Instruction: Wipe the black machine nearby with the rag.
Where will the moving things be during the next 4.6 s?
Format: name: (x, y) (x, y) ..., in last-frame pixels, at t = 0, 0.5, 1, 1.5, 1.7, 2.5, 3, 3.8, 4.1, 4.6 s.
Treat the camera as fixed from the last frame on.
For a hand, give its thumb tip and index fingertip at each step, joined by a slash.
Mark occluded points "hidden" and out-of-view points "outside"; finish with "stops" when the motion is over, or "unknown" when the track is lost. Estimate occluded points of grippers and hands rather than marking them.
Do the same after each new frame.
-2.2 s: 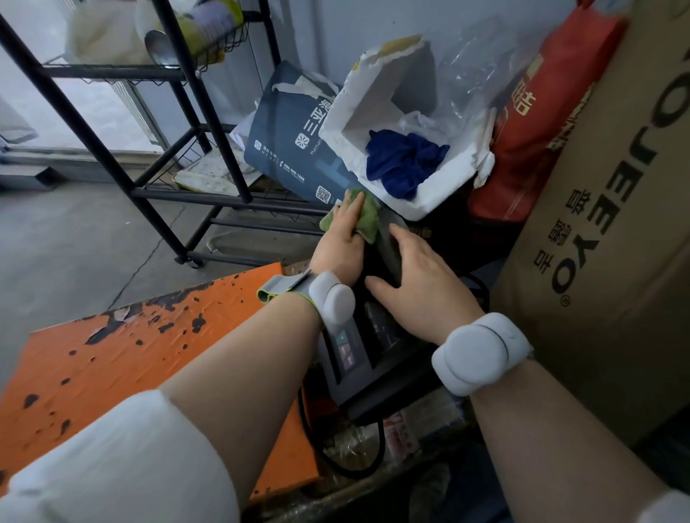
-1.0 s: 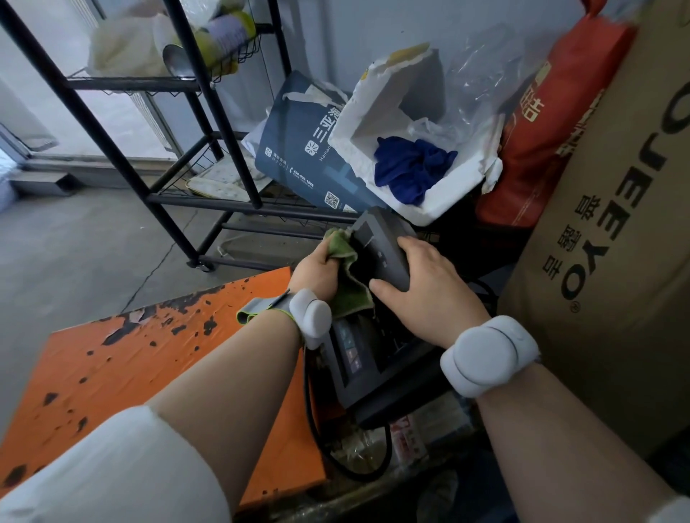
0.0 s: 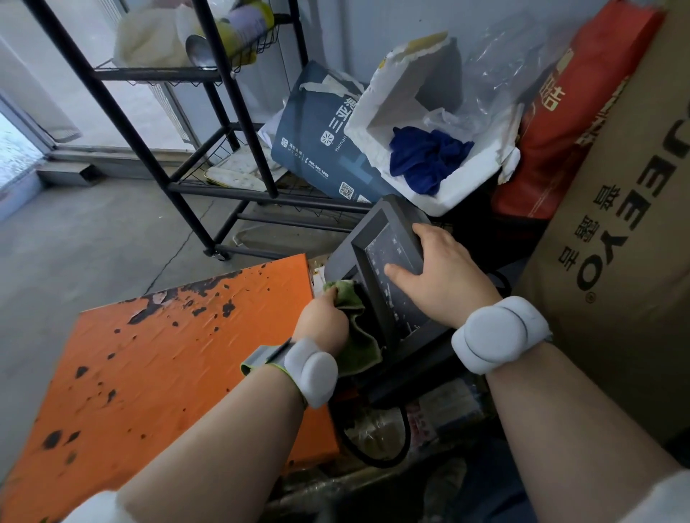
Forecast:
green rag: (355, 329) (355, 346) (365, 379) (373, 366) (382, 340) (361, 286) (368, 291) (352, 236) (362, 223) (369, 208)
left hand: (325, 312)/(335, 283) (328, 331)/(337, 292) (346, 372)/(348, 322) (380, 378)/(365, 324) (388, 353)/(375, 299) (356, 288)/(347, 252) (371, 300)/(360, 258) (343, 247)/(337, 217) (351, 235)/(354, 204) (365, 228)/(381, 183)
right hand: (384, 262)/(414, 217) (384, 263)/(414, 218) (385, 263)/(415, 219) (390, 266)/(417, 223) (390, 266)/(417, 223) (391, 264)/(417, 223) (392, 263)/(416, 224) (395, 260)/(417, 223) (394, 259)/(417, 223) (401, 259)/(415, 224)

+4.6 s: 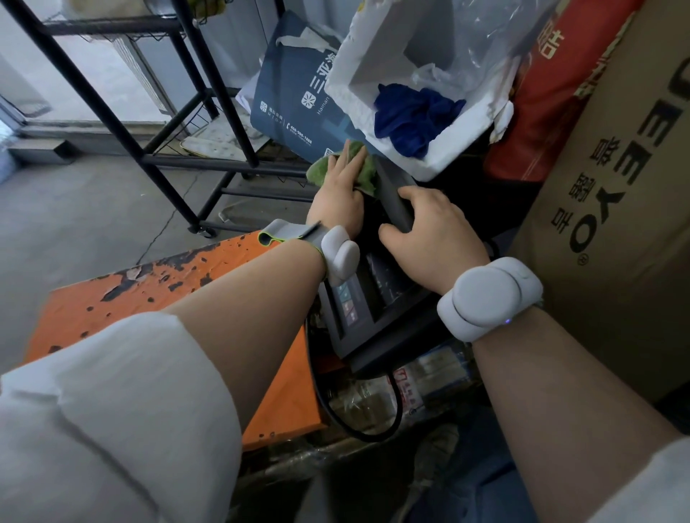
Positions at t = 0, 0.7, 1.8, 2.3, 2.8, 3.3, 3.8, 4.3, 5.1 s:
green rag: (350, 169) (369, 180) (392, 291) (400, 297) (400, 298) (393, 299) (361, 237) (351, 221) (411, 297)
left hand: (346, 191)/(362, 141) (369, 194)/(390, 159) (380, 329)/(405, 277) (390, 336)/(410, 264) (385, 331)/(408, 280) (381, 315)/(398, 282) (344, 261)/(356, 218) (345, 237)/(348, 204) (412, 327)/(421, 270)
right hand: (381, 221)/(398, 184) (435, 213)/(420, 191) (437, 218)/(428, 199) (432, 220)/(426, 201) (431, 216)/(424, 201) (431, 215)/(424, 200) (428, 216)/(423, 201) (425, 216)/(419, 201) (444, 242)/(431, 222)

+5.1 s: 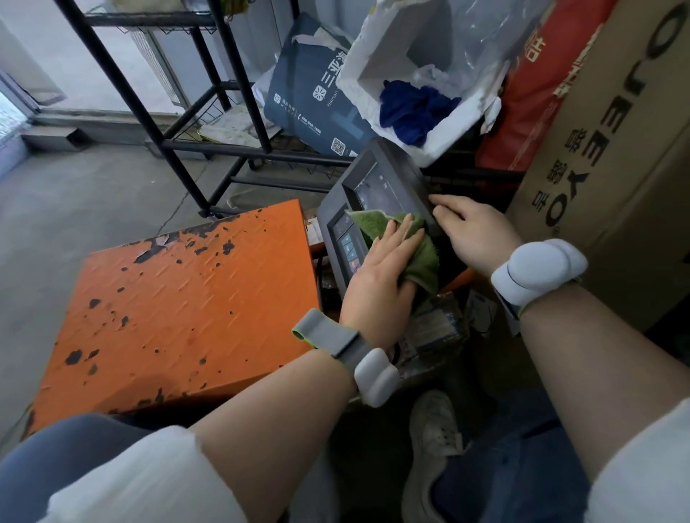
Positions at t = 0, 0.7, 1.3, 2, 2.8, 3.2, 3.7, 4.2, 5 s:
green rag: (410, 245) (436, 270) (425, 281) (406, 288) (406, 344) (382, 317) (376, 319) (367, 326) (392, 303)
left hand: (409, 269)/(418, 223) (420, 276)/(427, 247) (407, 280)/(410, 252) (388, 294)/(396, 260) (375, 324)/(357, 312) (358, 338)/(362, 311) (363, 344)/(343, 279) (370, 352)/(348, 284) (370, 354)/(348, 283)
right hand: (437, 203)/(427, 190) (440, 207)/(431, 194) (441, 208)/(432, 194) (443, 211)/(432, 197) (453, 262)/(456, 267) (379, 330)/(398, 318) (374, 318)/(387, 315) (366, 324)/(372, 323) (394, 291)/(425, 288)

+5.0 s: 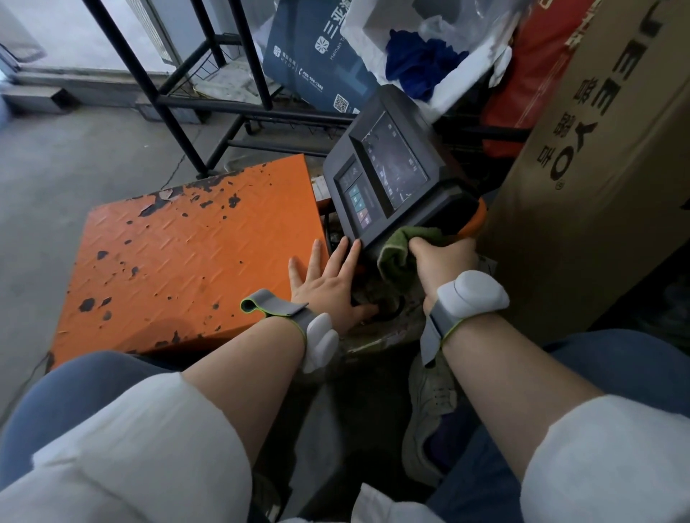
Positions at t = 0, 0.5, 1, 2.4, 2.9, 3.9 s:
green rag: (401, 250) (393, 253) (392, 256) (434, 201) (431, 207) (404, 240)
right hand: (404, 237)/(433, 237) (404, 238)/(421, 237) (410, 231)/(434, 239) (427, 201)/(437, 190) (437, 188)/(471, 184) (407, 232)/(449, 227)

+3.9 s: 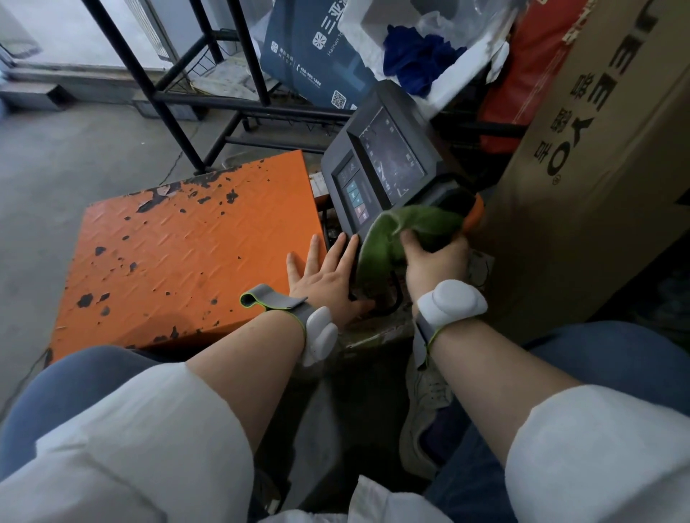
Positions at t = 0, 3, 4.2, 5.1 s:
green rag: (401, 235) (435, 242) (439, 185) (426, 160)
left hand: (376, 294)/(356, 228) (375, 294)/(354, 228) (371, 281)/(353, 225) (366, 259)/(316, 204)
right hand: (405, 227)/(446, 222) (462, 215)/(460, 208) (445, 137)/(437, 157) (416, 130)/(412, 110)

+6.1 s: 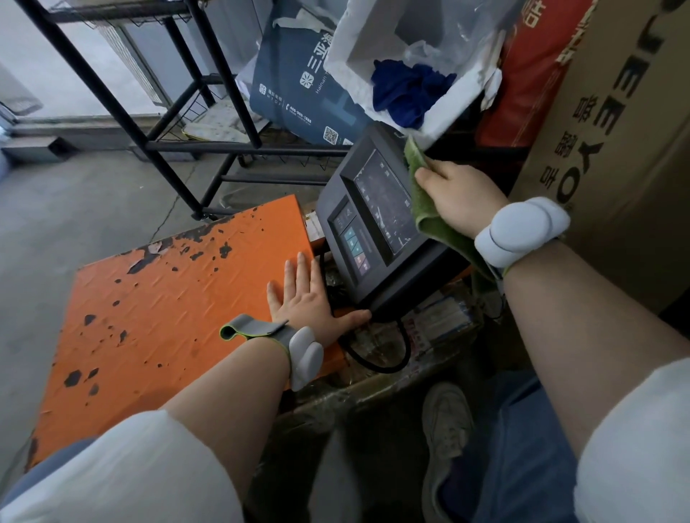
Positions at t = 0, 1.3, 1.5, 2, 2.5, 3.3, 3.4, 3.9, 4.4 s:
green rag: (428, 203) (442, 211) (436, 207) (433, 193) (422, 179) (413, 183) (413, 185) (452, 188) (431, 162)
left hand: (368, 311)/(313, 255) (368, 311)/(313, 254) (368, 311)/(312, 254) (367, 310)/(312, 255) (367, 310)/(312, 254) (362, 300)/(312, 255) (360, 297)/(313, 255) (472, 177)/(451, 139) (448, 173)/(431, 147)
right hand: (419, 168)/(414, 172) (427, 160)/(429, 184) (430, 160)/(438, 192) (424, 159)/(418, 163) (411, 152)/(401, 143) (408, 159)/(402, 158) (403, 162)/(395, 138) (480, 118)/(464, 117) (501, 112)/(476, 123)

